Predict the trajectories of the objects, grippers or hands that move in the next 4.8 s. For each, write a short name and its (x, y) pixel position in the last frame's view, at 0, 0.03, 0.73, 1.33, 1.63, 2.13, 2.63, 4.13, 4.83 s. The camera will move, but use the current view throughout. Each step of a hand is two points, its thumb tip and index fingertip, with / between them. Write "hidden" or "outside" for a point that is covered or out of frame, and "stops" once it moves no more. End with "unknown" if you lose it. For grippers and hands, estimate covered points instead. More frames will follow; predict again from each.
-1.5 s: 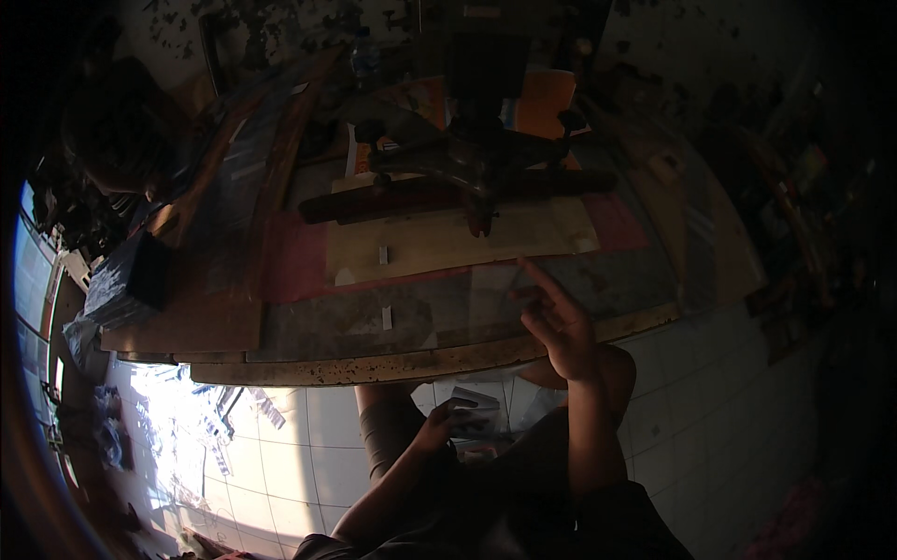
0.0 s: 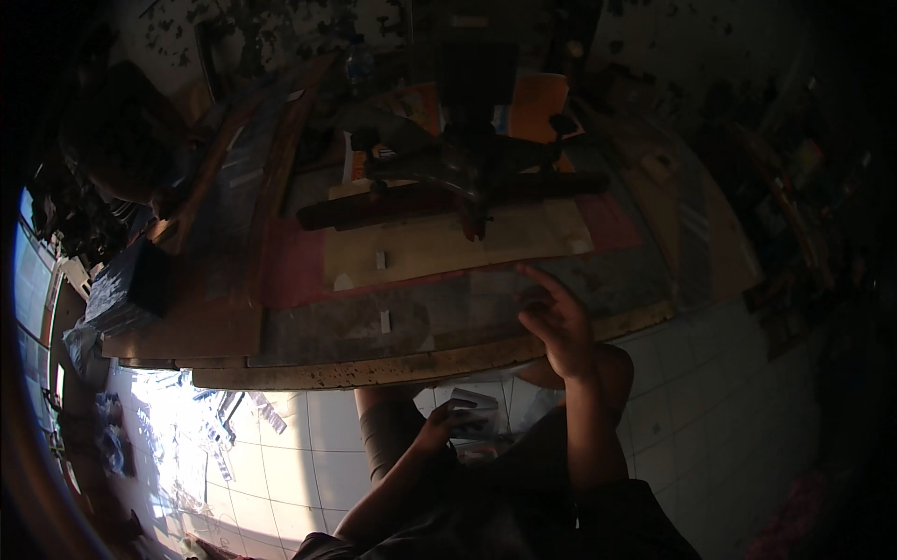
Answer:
bundle of clear plastic sheets: (475, 412) (474, 411) (481, 410) (483, 411) (467, 408) (475, 401) (495, 467) (511, 442) (513, 441)
left hand: (465, 418)/(473, 410) (465, 418)/(473, 411) (473, 426)/(477, 410) (474, 427)/(478, 414) (454, 399)/(462, 388) (459, 413)/(463, 396) (463, 494)/(484, 490) (460, 476)/(483, 464) (472, 475)/(489, 459)
right hand: (521, 316)/(525, 272) (522, 316)/(526, 272) (523, 318)/(536, 273) (521, 310)/(533, 265) (504, 434)/(499, 422) (530, 389)/(527, 383) (581, 386)/(575, 361) (608, 263)/(617, 239) (604, 258)/(613, 241)

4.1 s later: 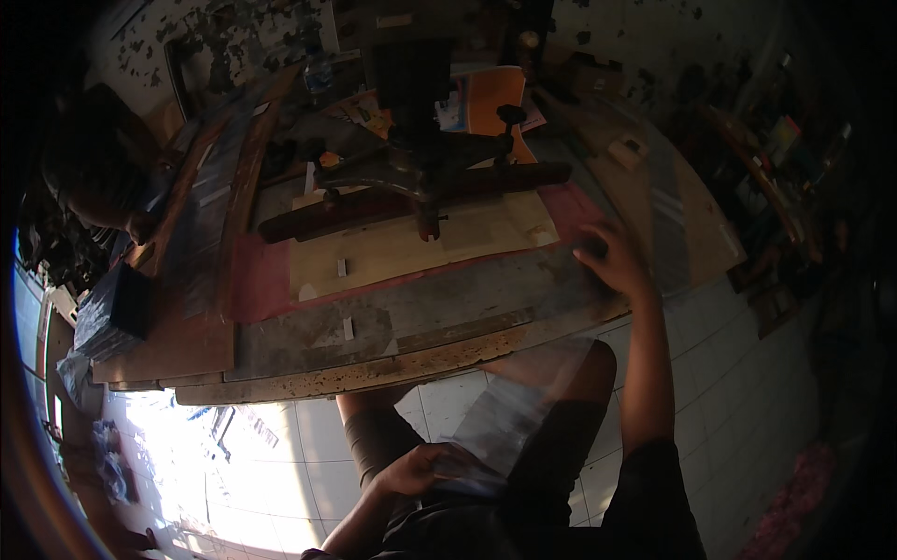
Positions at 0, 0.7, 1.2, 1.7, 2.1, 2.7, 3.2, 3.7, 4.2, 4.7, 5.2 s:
bundle of clear plastic sheets: (491, 441) (492, 440) (490, 441) (494, 443) (486, 452) (488, 450) (464, 462) (462, 433) (474, 429) (470, 432) (470, 424)
left hand: (444, 477)/(465, 464) (455, 476)/(471, 460) (457, 475)/(472, 460) (456, 478)/(472, 462) (446, 490)/(457, 476) (451, 490)/(463, 475) (435, 501)/(445, 491) (442, 458)/(456, 440) (448, 456)/(465, 435) (440, 458)/(453, 436) (451, 441)/(460, 424)
right hand: (579, 253)/(587, 227) (575, 248)/(582, 230) (574, 238)/(580, 231) (578, 290)/(584, 283) (580, 311)/(588, 282) (578, 327)/(590, 321) (508, 402)/(518, 396) (490, 378)/(489, 384) (506, 372)/(499, 380) (502, 377)/(504, 377) (514, 393)/(512, 402)

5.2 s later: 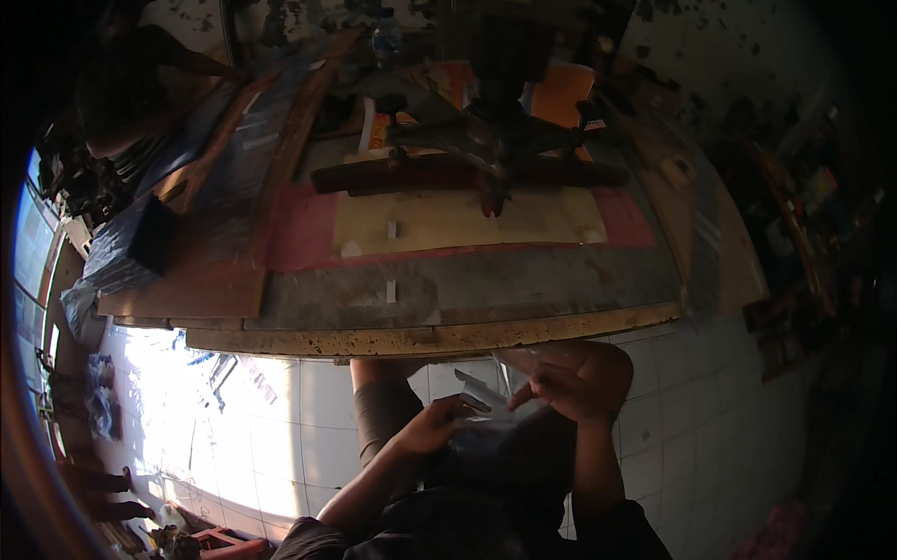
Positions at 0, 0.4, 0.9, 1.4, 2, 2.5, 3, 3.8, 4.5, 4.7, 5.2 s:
bundle of clear plastic sheets: (488, 409) (492, 414) (484, 409) (488, 411) (477, 413) (482, 398) (479, 395) (482, 414) (472, 395) (478, 393) (483, 390)
left hand: (464, 424)/(476, 408) (468, 432)/(483, 417) (471, 410)/(481, 398) (470, 413)/(479, 399) (467, 419)/(478, 406) (471, 395)/(479, 380) (465, 392)/(478, 379) (465, 411)/(475, 397) (462, 395)/(464, 372) (463, 385)/(465, 367) (456, 372)/(461, 359)
right hand: (538, 384)/(535, 392) (537, 379)/(538, 375) (498, 493)/(501, 488) (538, 434)/(538, 434) (508, 425)/(518, 418) (466, 491)/(469, 484) (535, 404)/(571, 377) (506, 486)/(512, 445) (490, 427)/(517, 402) (503, 415)/(521, 397) (524, 422)/(527, 406)

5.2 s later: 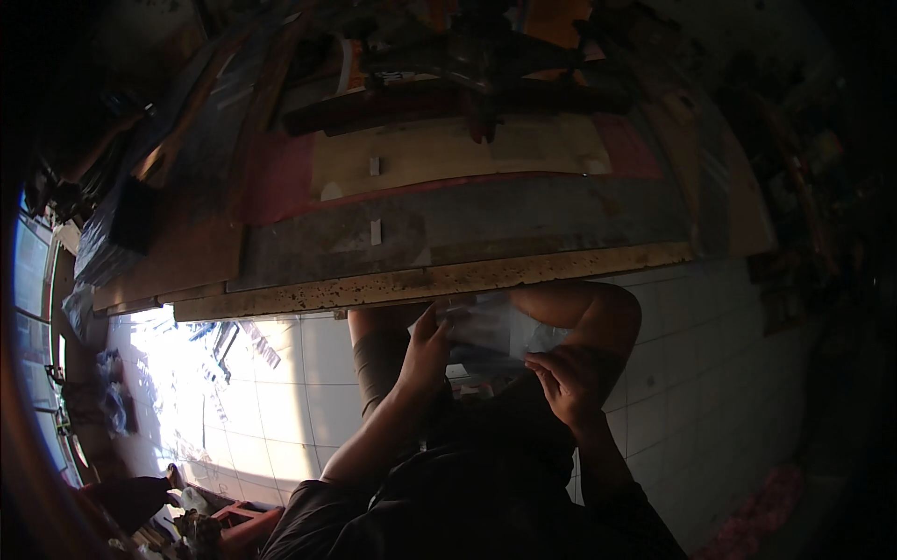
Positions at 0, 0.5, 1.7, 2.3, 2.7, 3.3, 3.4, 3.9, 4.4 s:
bundle of clear plastic sheets: (484, 336) (485, 338) (500, 371) (503, 374) (499, 373) (499, 372) (500, 372) (500, 372) (505, 383)
left hand: (454, 318)/(459, 303) (471, 334)/(476, 310) (470, 390)/(490, 369) (470, 395)/(488, 372) (471, 392)/(490, 372) (471, 390)/(490, 371) (471, 395)/(490, 372) (470, 390)/(491, 373) (470, 402)/(490, 382)
right hand: (529, 370)/(532, 353) (526, 365)/(536, 342) (631, 198)/(648, 181) (632, 168)/(636, 148) (628, 166)/(624, 142) (627, 165)/(615, 138) (629, 166)/(617, 138) (628, 163)/(625, 146) (574, 404)/(568, 402)

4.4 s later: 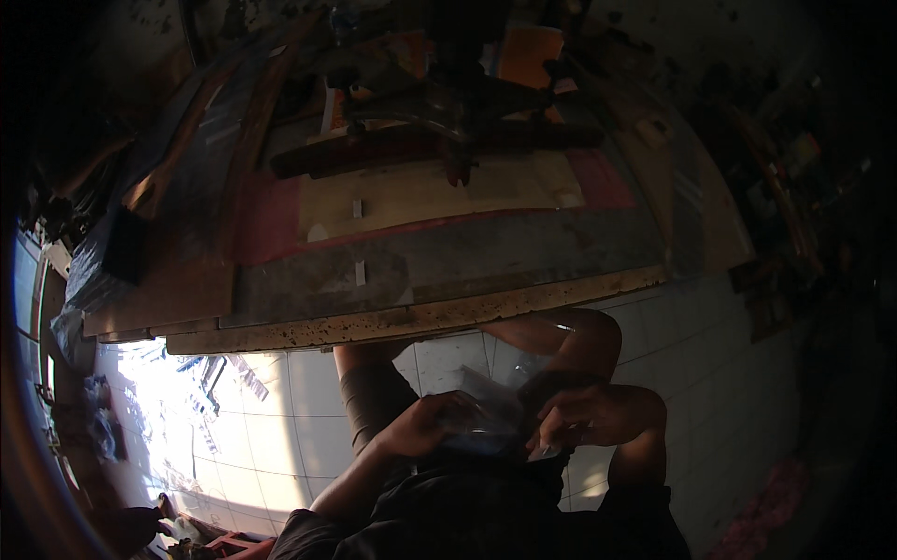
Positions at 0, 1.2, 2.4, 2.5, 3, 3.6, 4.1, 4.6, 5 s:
bundle of clear plastic sheets: (488, 410) (481, 388) (457, 362) (453, 367) (437, 388) (427, 387) stops
left hand: (456, 429)/(474, 410) (461, 410)/(472, 391) (440, 362)/(447, 344) (437, 367)/(442, 349) (427, 398)/(433, 378) (416, 403)/(421, 381) stops
right hand: (554, 426)/(549, 424) (513, 353)/(515, 359) (580, 514)/(561, 519) (558, 489)/(539, 492) (432, 251)/(425, 214) (401, 256)/(405, 208) (394, 247)/(399, 200) stops

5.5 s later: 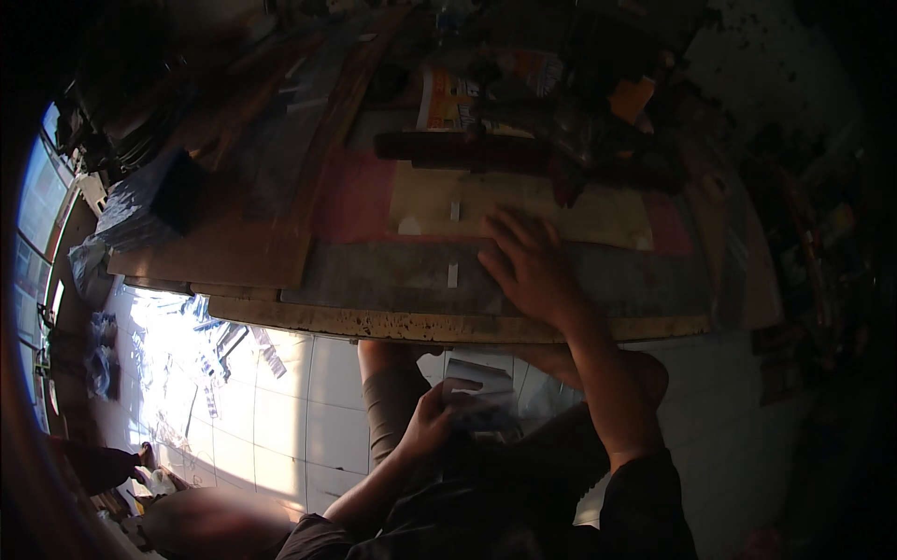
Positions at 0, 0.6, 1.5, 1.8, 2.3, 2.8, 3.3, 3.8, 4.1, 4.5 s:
bundle of clear plastic sheets: (481, 395) (481, 393) (480, 396) (473, 391) (471, 382) stops
right hand: (486, 259)/(494, 221) (484, 262)/(494, 220) (483, 261)/(493, 221) (484, 264)/(493, 222) (571, 352)/(590, 322) (561, 341)/(598, 330) stops

